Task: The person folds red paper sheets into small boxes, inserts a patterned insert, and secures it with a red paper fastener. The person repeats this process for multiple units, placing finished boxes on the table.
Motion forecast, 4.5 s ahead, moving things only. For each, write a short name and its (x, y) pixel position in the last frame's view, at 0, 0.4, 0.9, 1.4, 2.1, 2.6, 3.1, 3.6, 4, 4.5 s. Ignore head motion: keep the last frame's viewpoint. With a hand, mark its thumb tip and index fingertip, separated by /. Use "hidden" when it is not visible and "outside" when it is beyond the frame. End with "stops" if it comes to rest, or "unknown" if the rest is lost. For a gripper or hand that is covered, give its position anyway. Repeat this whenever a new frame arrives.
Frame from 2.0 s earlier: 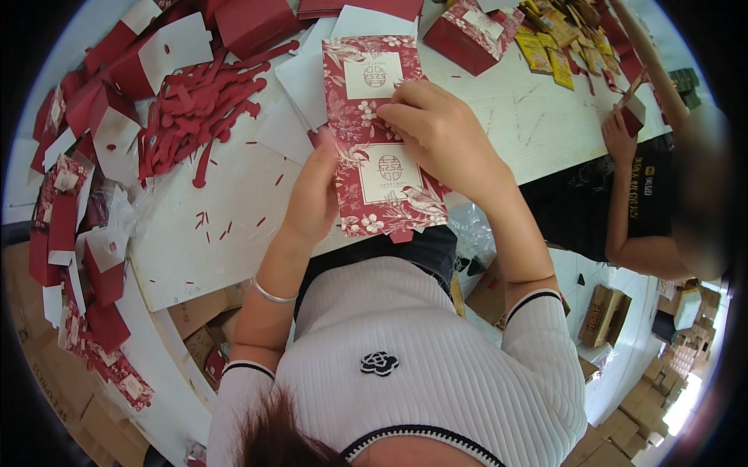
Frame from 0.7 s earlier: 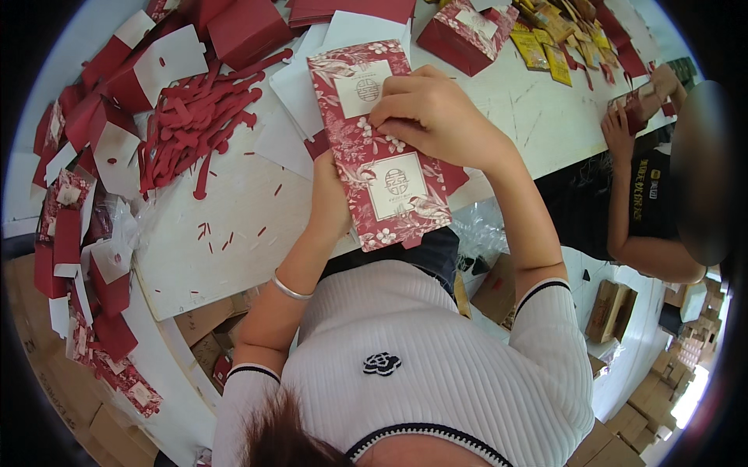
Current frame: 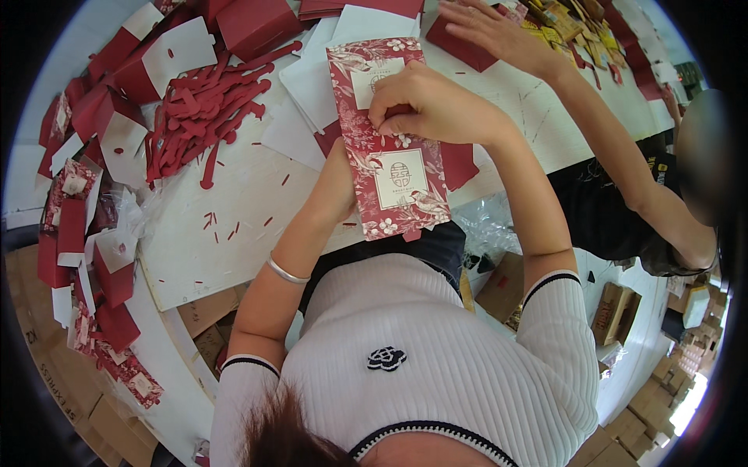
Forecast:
red floral gift box: (388, 140) (394, 147) (407, 101) (543, 49) stops
red paper handle strip: (397, 111) (398, 90) hidden hidden hidden hidden hidden hidden hidden hidden
red floral gift box: (456, 163) (456, 163) (456, 163) (456, 163) (365, 131) (274, 131) (387, 243) (416, 358) (460, 400) (503, 381)
left hand: (365, 131)/(390, 131) (350, 134)/(354, 105) (363, 27)/(357, 31) (401, 189)/(369, 121) (422, 178)/(322, 98) (262, 119)/(265, 52) (324, 283)/(252, 87) (296, 311)/(277, 190) (327, 278)/(301, 190) (370, 289)/(387, 277)
right hand: (389, 126)/(379, 118) (392, 92)/(359, 61) (484, 130)/(483, 17) (440, 90)/(440, 77) (324, 68)/(350, 75) (379, 112)/(365, 34) (392, 242)/(450, 108) (404, 242)/(445, 199) (484, 333)/(457, 250) (476, 297)/(468, 298)

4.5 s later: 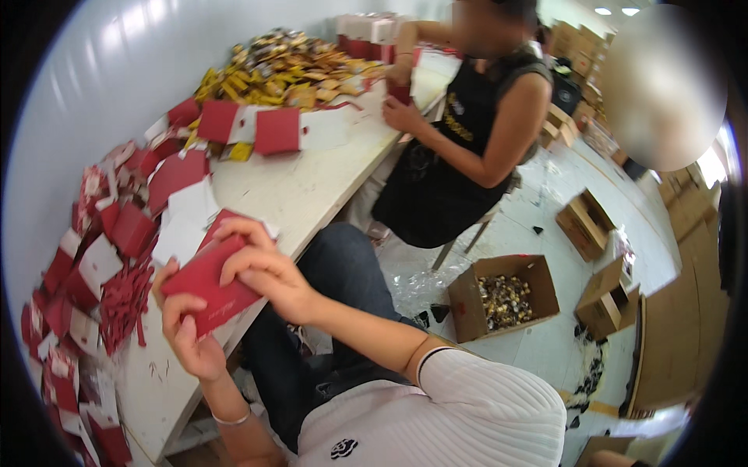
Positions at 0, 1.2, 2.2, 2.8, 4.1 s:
red floral gift box: (214, 284) (168, 260) (195, 258) (175, 303) (122, 399)
left hand: (189, 314)/(194, 303) (180, 269)/(166, 250) (184, 301)/(154, 282) (167, 319)/(170, 303) (135, 424)/(124, 412)
right hand: (242, 282)/(233, 285) (197, 258)/(178, 224) (207, 254)/(211, 193) (224, 311)/(195, 303) (140, 321)/(133, 323)

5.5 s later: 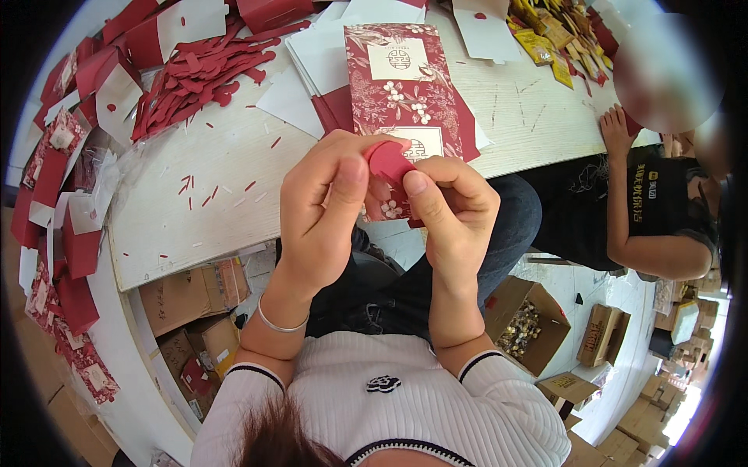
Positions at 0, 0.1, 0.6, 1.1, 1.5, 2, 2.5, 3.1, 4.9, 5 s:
red floral gift box: (400, 111) (399, 112) (408, 103) (414, 87) (395, 117) (397, 122) (398, 121) (402, 120) (546, 48) (546, 48)
red paper handle strip: (389, 163) (384, 163) (373, 185) (399, 159) (458, 107) (412, 110) (395, 108) (446, 85) hidden hidden
red floral gift box: (338, 107) (338, 107) (338, 107) (338, 107) (338, 107) (338, 107) (338, 107) (338, 107) (338, 107) (373, 116)
left hand: (375, 162)/(395, 145) (381, 167)/(396, 152) (395, 188)/(410, 171) (373, 154)/(367, 131) (386, 152)/(385, 146) (394, 149)/(396, 132) (338, 123)/(363, 118) (331, 126)/(358, 124) (389, 201)/(389, 143) (387, 201)/(388, 143)
right hand: (407, 182)/(405, 180) (402, 182)/(401, 180) (394, 194)/(386, 156) (415, 158)/(411, 147) (431, 102)/(430, 94) (419, 113)/(414, 104) (403, 112)/(398, 109) (421, 108)/(417, 84) (372, 73)/(380, 64) (370, 70)/(379, 61)

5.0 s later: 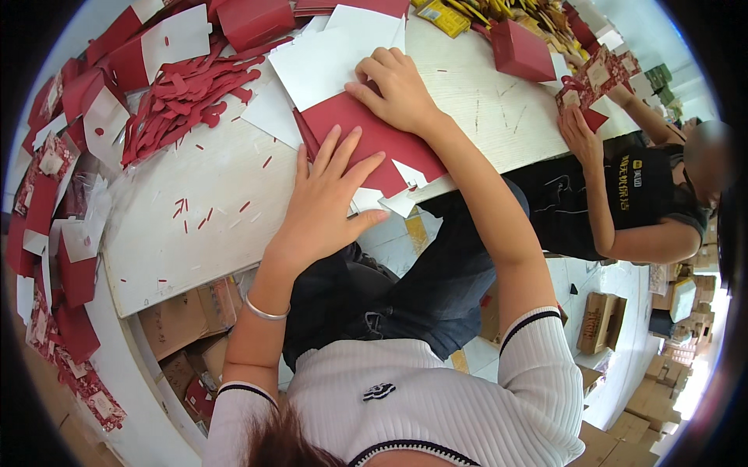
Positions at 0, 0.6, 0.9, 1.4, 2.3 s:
red floral gift box: (365, 134) (373, 124) (323, 126) (392, 100) (375, 110)
left hand: (379, 212)/(376, 155) (386, 141)/(311, 74) (261, 121)/(290, 100) (383, 181)/(295, 29) (319, 149)/(311, 72)
right hand: (354, 84)/(362, 75) (369, 39)/(336, 15) (415, 143)/(394, 74) (406, 182)/(428, 52) (399, 126)/(423, 45)

